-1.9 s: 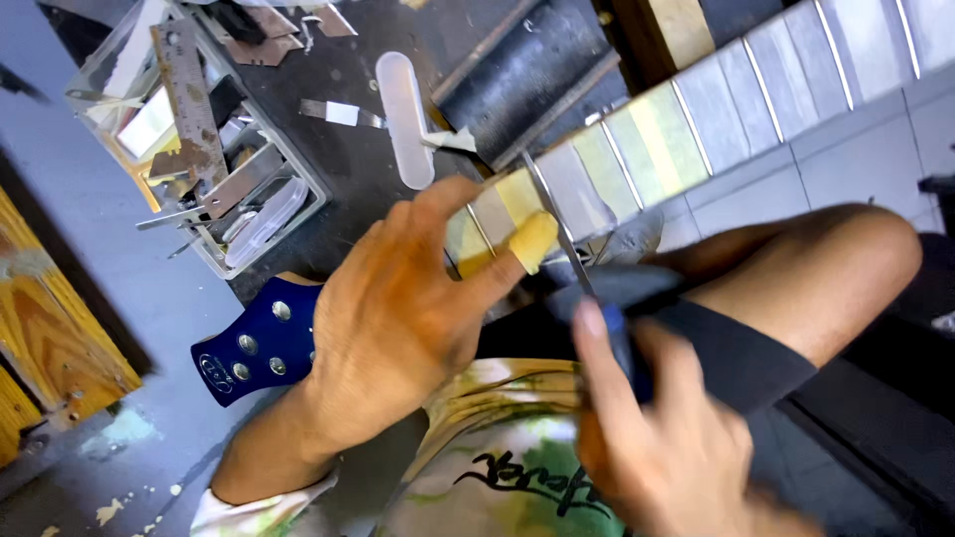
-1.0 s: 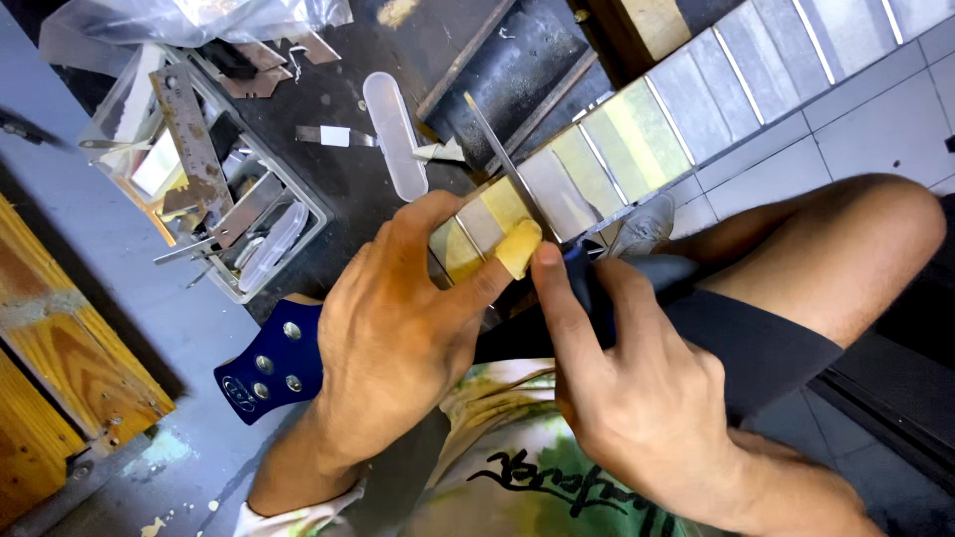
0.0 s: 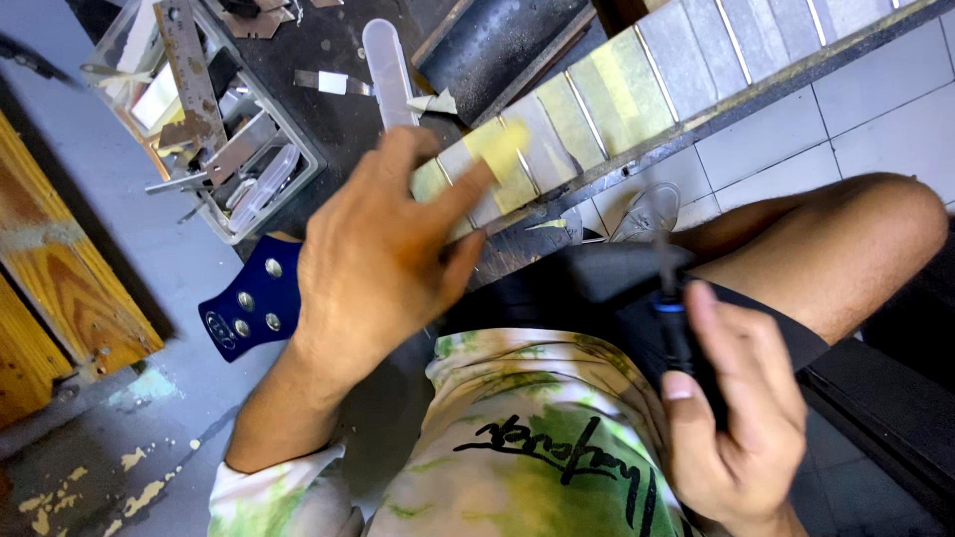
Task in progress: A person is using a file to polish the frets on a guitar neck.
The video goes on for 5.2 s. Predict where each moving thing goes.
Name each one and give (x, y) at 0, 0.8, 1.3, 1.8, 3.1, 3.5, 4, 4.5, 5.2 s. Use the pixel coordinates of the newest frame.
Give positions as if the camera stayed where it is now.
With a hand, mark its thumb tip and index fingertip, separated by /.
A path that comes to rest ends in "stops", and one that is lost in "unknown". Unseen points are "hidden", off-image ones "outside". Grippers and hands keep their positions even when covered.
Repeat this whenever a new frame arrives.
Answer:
metal file with blue and black handle: (667, 280) (583, 292) (557, 226) (601, 233) (571, 258) (549, 213) (590, 297) (570, 199) (544, 197)
left hand: (470, 232)/(475, 168) (458, 244)/(484, 209) (468, 236)/(480, 189) (427, 227)/(494, 210) (476, 212)/(442, 149) (441, 234)/(501, 171) (481, 217)/(449, 160) (495, 228)/(447, 145) (483, 213)/(447, 148)
right hand: (680, 371)/(705, 297) (613, 378)/(592, 312) (585, 327)/(568, 253) (616, 328)/(630, 248) (620, 350)/(601, 269) (593, 320)/(584, 235) (639, 382)/(617, 318) (611, 289)/(604, 212) (578, 296)/(572, 221)

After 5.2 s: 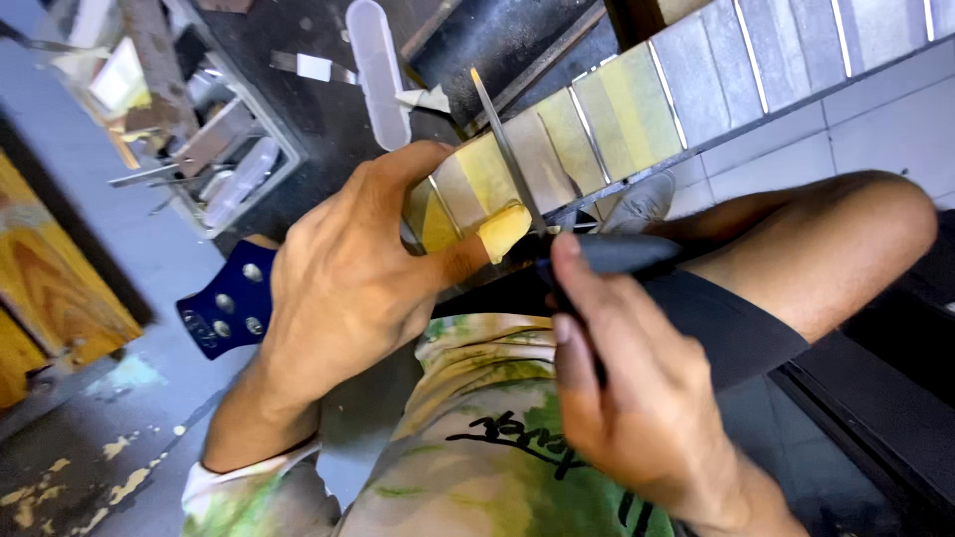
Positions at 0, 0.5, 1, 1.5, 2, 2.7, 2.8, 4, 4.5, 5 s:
metal file with blue and black handle: (539, 224) (578, 292) (580, 252) (585, 330) (583, 327) (651, 296) (647, 306) (551, 278) (589, 321) (582, 317)
left hand: (476, 237)/(439, 162) (425, 246)/(487, 236) (414, 253)/(492, 215) (477, 248)/(449, 169) (476, 252)/(447, 177) (460, 244)/(508, 201) (448, 275)/(492, 280) (422, 246)/(500, 232) (410, 248)/(517, 219) (434, 234)/(512, 207)
right hand: (569, 327)/(566, 251) (613, 381)/(620, 301) (611, 341)/(616, 267) (596, 411)/(614, 351) (604, 401)/(610, 345) (653, 383)/(688, 321) (649, 395)/(683, 332) (570, 364)/(562, 304) (587, 397)/(590, 348) (599, 394)/(595, 345)

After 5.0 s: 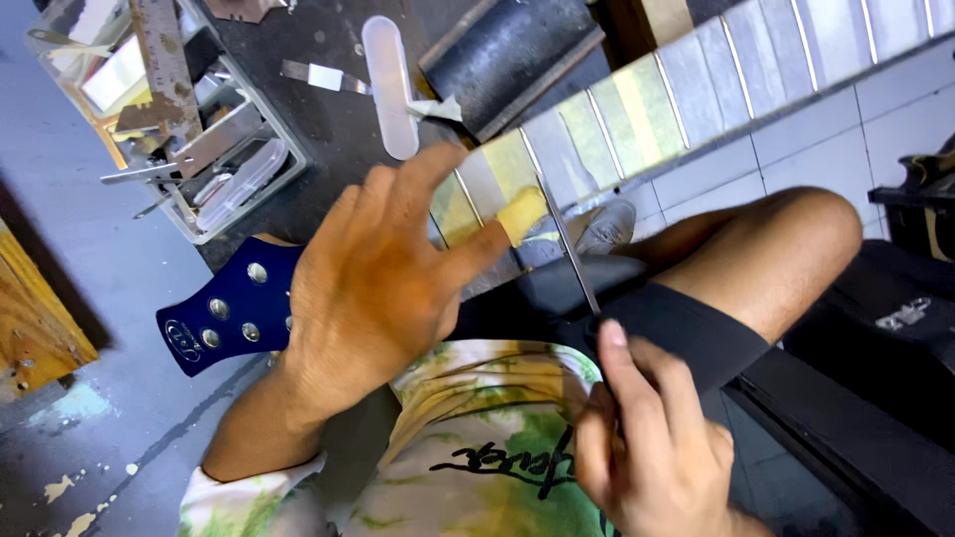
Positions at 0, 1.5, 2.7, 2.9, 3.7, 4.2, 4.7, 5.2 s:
metal file with blue and black handle: (592, 306) (561, 230) (600, 312) (567, 213) (598, 305) (611, 251) (722, 339) (651, 323)
left hand: (449, 227)/(532, 195) (436, 240)/(516, 201) (458, 247)/(489, 221) (457, 254)/(495, 223) (440, 248)/(522, 213) (447, 232)/(498, 223) (468, 244)/(496, 239) (488, 230)/(464, 205)
right hand: (611, 381)/(608, 330) (590, 320)/(582, 245) (637, 391)/(630, 322) (617, 294)/(604, 221) (625, 382)/(629, 315) (636, 334)/(646, 264) (682, 385)/(732, 355) (667, 391)/(680, 332)

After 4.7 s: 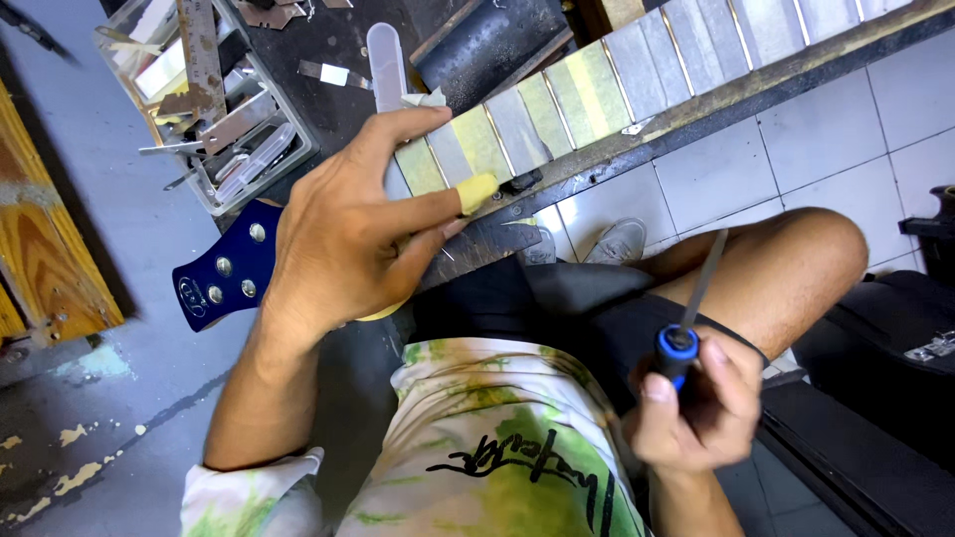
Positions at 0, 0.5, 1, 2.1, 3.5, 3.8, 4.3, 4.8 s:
metal file with blue and black handle: (686, 321) (621, 307) (613, 318) (550, 309) (533, 232) (545, 263) (543, 286) (527, 305)
left hand: (438, 211)/(463, 207) (457, 200)/(432, 172) (471, 201)/(434, 151) (466, 195)/(436, 152) (437, 245)/(435, 227) (452, 237)/(440, 180) (436, 262)/(449, 184) (400, 225)/(430, 222)
right hand: (649, 366)/(696, 336) (634, 372)/(650, 317) (632, 386)/(642, 329) (579, 372)/(580, 313) (550, 299)/(561, 236) (557, 333)/(570, 268) (556, 357)/(571, 290) (534, 379)/(551, 311)

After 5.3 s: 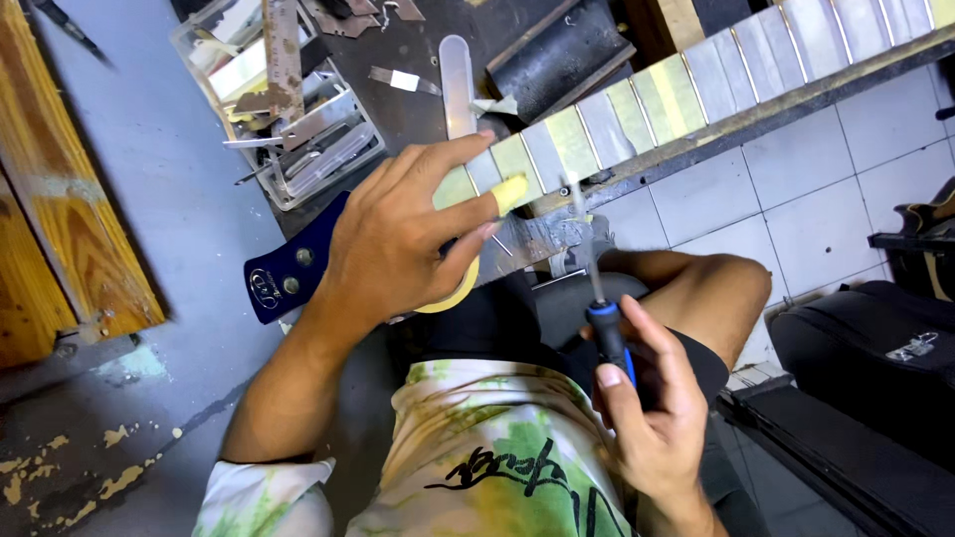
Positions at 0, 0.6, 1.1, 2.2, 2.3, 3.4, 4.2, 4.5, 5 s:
metal file with blue and black handle: (597, 289) (580, 274) (551, 209) (571, 278) (540, 204) (555, 224) (570, 260) (569, 249) (585, 283)
left hand: (488, 216)/(487, 213) (469, 220)/(510, 205) (487, 223)/(505, 188) (492, 209)/(525, 181) (476, 236)/(519, 194) (466, 231)/(528, 182) (467, 221)/(520, 188) (485, 203)/(518, 202) (465, 216)/(512, 192)
right hand: (607, 367)/(629, 302) (593, 347)/(598, 297) (570, 280)/(568, 222) (584, 341)/(586, 288) (556, 278)/(553, 215) (575, 299)/(567, 238) (587, 330)/(583, 270) (583, 322)/(588, 264) (600, 346)/(606, 285)

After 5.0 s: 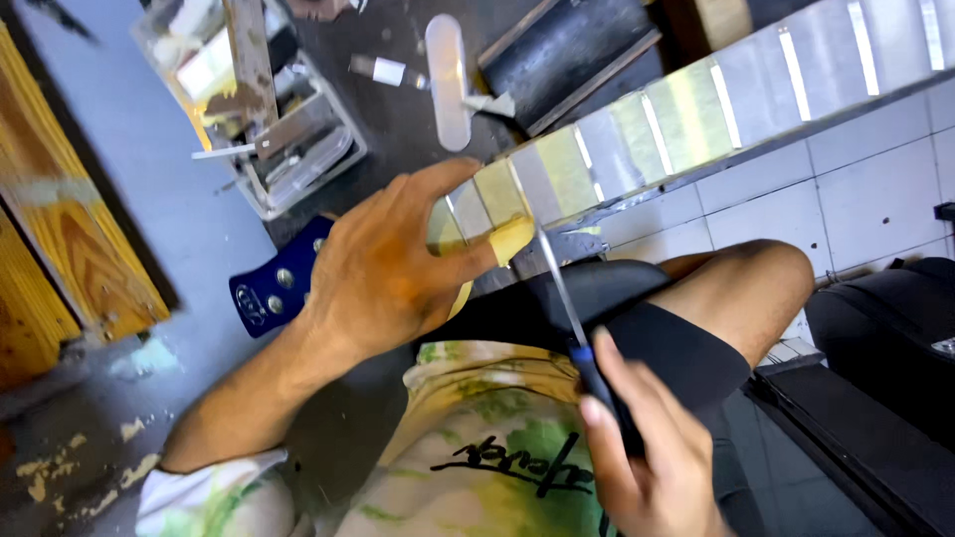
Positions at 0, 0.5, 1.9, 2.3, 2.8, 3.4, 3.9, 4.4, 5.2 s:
metal file with blue and black handle: (577, 334) (600, 291) (557, 276) (547, 259) (563, 290) (578, 323) (574, 318) (577, 335) (564, 307)
left hand: (455, 243)/(502, 230) (459, 244)/(481, 251) (449, 246)/(507, 230) (449, 251)/(493, 242) (458, 242)/(506, 233) (468, 245)/(489, 242) (469, 245)/(508, 225) (456, 248)/(502, 226) (459, 241)/(491, 234)
right hand: (589, 406)/(601, 339) (614, 378)/(630, 307) (571, 362)/(573, 300) (565, 343)/(567, 277) (584, 378)/(583, 317) (599, 400)/(612, 338) (598, 398)/(603, 326) (602, 407)/(602, 341) (584, 377)/(588, 321)

